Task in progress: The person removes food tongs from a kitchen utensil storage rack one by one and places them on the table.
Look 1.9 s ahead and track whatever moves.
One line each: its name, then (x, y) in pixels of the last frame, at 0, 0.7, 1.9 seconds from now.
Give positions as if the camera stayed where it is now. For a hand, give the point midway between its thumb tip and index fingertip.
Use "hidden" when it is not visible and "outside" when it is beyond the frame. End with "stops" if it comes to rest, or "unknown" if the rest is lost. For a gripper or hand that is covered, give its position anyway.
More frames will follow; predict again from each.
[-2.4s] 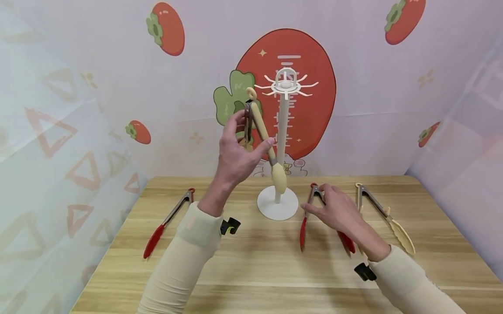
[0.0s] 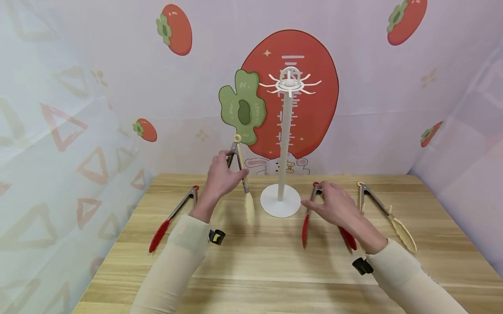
cream-tipped metal tongs: (241, 174) (238, 196) (238, 207)
left hand: (235, 161) (229, 183) (227, 194)

